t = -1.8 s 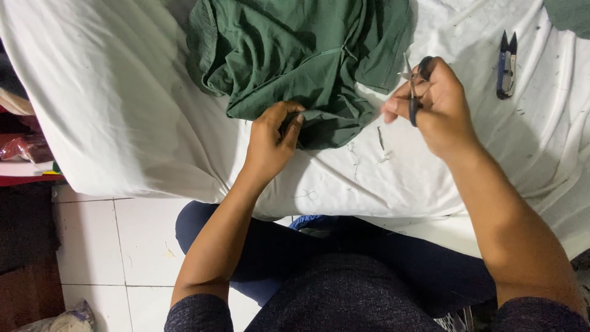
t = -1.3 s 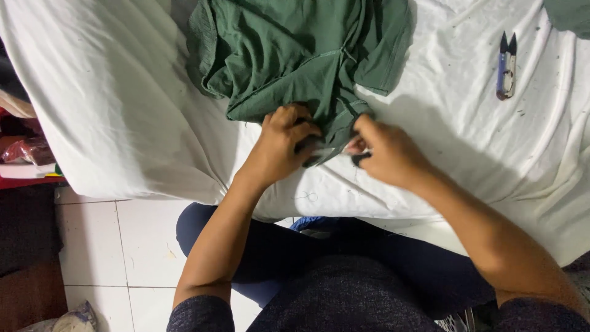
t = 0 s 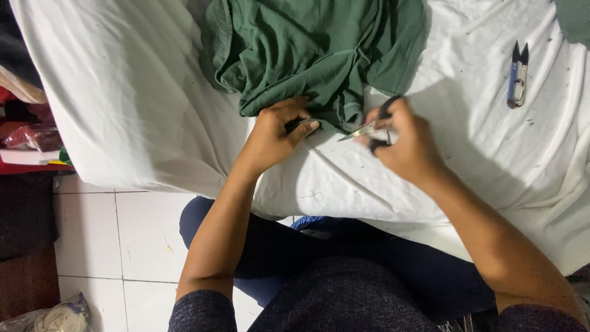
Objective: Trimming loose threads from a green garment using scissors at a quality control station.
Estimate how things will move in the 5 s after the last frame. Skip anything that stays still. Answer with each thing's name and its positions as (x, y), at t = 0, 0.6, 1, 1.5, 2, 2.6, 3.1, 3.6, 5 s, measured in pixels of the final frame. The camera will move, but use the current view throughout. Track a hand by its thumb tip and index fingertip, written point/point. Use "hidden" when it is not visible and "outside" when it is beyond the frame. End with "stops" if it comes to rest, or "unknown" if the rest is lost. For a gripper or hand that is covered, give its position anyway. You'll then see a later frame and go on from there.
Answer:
green garment: (312, 53) (310, 49) (307, 48) (303, 48) (304, 37) (309, 30) (307, 28) (314, 22) (346, 23)
black-handled scissors: (371, 127) (407, 169) (334, 132) (405, 60) (433, 29) outside (392, 81) (498, 44) outside
left hand: (318, 124)/(313, 121) (291, 97)/(287, 115) (292, 103)/(297, 120) (276, 113)/(268, 121) (226, 86)/(225, 85) (257, 93)/(252, 79) (294, 114)/(291, 79) (221, 101)/(220, 76) (184, 71)/(186, 69)
right hand: (362, 138)/(377, 117) (389, 176)/(389, 168) (327, 142)/(335, 115) (378, 75)/(415, 60) (420, 42)/(446, 22) (428, 19)/(455, 3) (381, 98)/(400, 62) (475, 58)/(513, 35) outside

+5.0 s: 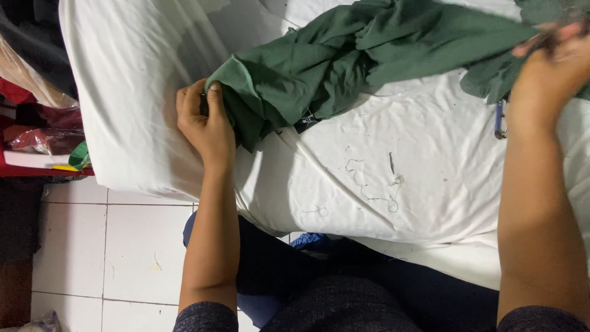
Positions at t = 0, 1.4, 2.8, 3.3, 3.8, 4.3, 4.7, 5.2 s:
green garment: (360, 55) (372, 94) (373, 92) (369, 97) (370, 95) (371, 92) (365, 87) (371, 82)
black-handled scissors: (546, 41) (468, 81) (459, 92) (464, 93) (433, 119) (400, 144) (411, 137) (475, 96)
left hand: (214, 85)/(215, 84) (290, 114)/(283, 106) (309, 114)/(307, 108) (379, 166)/(381, 144) (373, 161)/(379, 162) (330, 152)/(330, 153) (265, 121)/(279, 91) (306, 114)/(301, 92)
right hand: (539, 51)/(557, 27) (451, 91)/(482, 71) (431, 106)/(450, 98) (438, 101)/(465, 80) (405, 136)/(419, 116) (380, 160)/(401, 136) (402, 144)/(415, 127) (464, 110)/(492, 94)

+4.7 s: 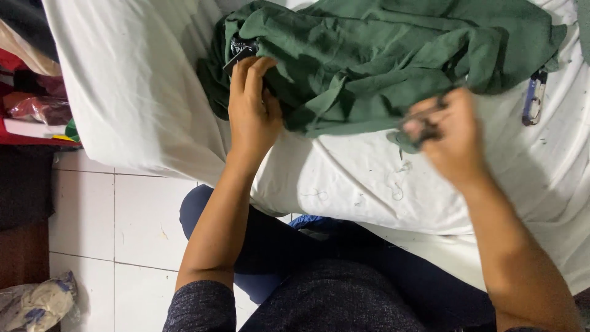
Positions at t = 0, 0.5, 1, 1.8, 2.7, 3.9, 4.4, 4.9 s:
green garment: (373, 60) (381, 54) (386, 58) (382, 53) (377, 54) (373, 48) (371, 47) (368, 46)
black-handled scissors: (422, 120) (503, 75) (457, 98) (553, 80) (436, 115) (361, 96) (369, 104) (416, 125)
left hand: (259, 97)/(273, 62) (306, 90)/(299, 65) (341, 95)/(334, 59) (307, 67)/(302, 63) (323, 84)/(309, 51) (321, 94)/(321, 91) stops
right hand: (411, 127)/(428, 109) (487, 91)/(524, 72) (451, 113)/(484, 90) (505, 81)/(561, 79) (438, 126)/(450, 105) (363, 85)/(369, 76) (359, 93)/(371, 81) (387, 130)/(409, 110)

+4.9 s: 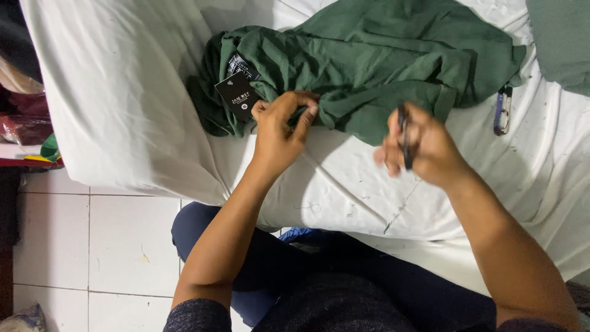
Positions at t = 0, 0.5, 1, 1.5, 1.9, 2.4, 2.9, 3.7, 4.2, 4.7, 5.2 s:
green garment: (358, 66) (357, 70) (357, 84) (350, 90) (343, 92) (351, 89) (350, 77) (356, 71) (354, 78) stops
black-handled scissors: (405, 138) (396, 127) (402, 138) (350, 150) (338, 161) (346, 198) (394, 153) (472, 96) (441, 108) (372, 125) (411, 157)
left hand: (316, 109)/(317, 110) (295, 121)/(300, 95) (294, 139)/(296, 125) (311, 160)/(301, 149) (306, 159)/(307, 139) (299, 142)/(296, 124) (237, 103)/(234, 89) (305, 121)/(306, 100) (284, 125)/(288, 111) (290, 125)/(297, 109) (290, 112)/(291, 103)
right hand: (378, 143)/(397, 124) (387, 129)/(405, 110) (396, 149)/(407, 133) (361, 153)/(357, 140) (344, 159)/(339, 151) (341, 198)/(344, 188) (392, 140)/(400, 131) (454, 105)/(488, 95) (443, 120)/(451, 97) (382, 111)/(382, 114) (381, 172)/(398, 153)

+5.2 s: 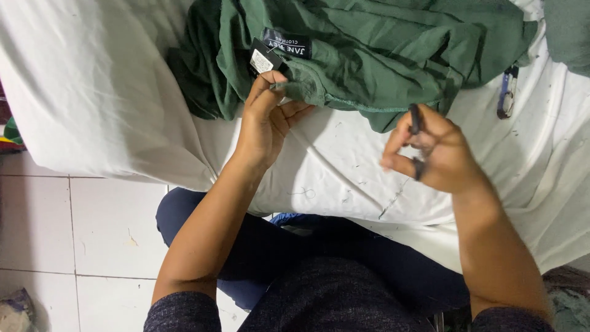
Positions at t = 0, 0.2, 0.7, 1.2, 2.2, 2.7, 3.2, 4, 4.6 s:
green garment: (352, 51) (352, 50) (350, 47) (349, 48) (359, 70) (363, 69) (364, 70) (365, 67) (362, 62)
black-handled scissors: (416, 143) (372, 133) (360, 119) (426, 88) (440, 97) (378, 120) (384, 111) (387, 120) (376, 133)
left hand: (285, 90)/(286, 81) (300, 89)/(289, 81) (313, 105)/(303, 95) (298, 106)/(281, 53) (297, 84)/(283, 70) (330, 119)/(329, 117) (334, 129)/(323, 121) (332, 204)/(341, 198) (264, 112)/(270, 101)
right hand: (383, 158)/(402, 138) (355, 120)/(371, 114) (336, 102)/(358, 103) (397, 90)/(421, 76) (421, 93)/(448, 86) (363, 116)/(370, 110) (368, 111)/(388, 101) (361, 119)/(388, 109) (383, 128)/(381, 112)

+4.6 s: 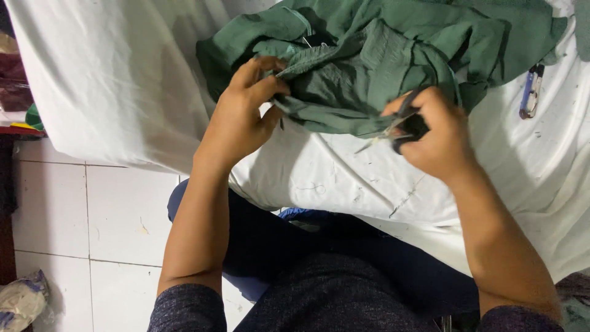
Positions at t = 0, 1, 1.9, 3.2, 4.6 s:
green garment: (380, 57) (384, 66) (377, 63) (385, 48) (398, 57)
black-handled scissors: (391, 131) (340, 138) (338, 153) (418, 81) (424, 69)
left hand: (277, 106)/(284, 95) (312, 82)/(302, 86) (302, 69)/(289, 67) (303, 97)/(302, 82) (301, 95)/(315, 68)
right hand: (398, 126)/(397, 108) (362, 123)/(353, 123) (331, 136)/(336, 138) (408, 89)/(428, 62) (403, 86)/(435, 52)

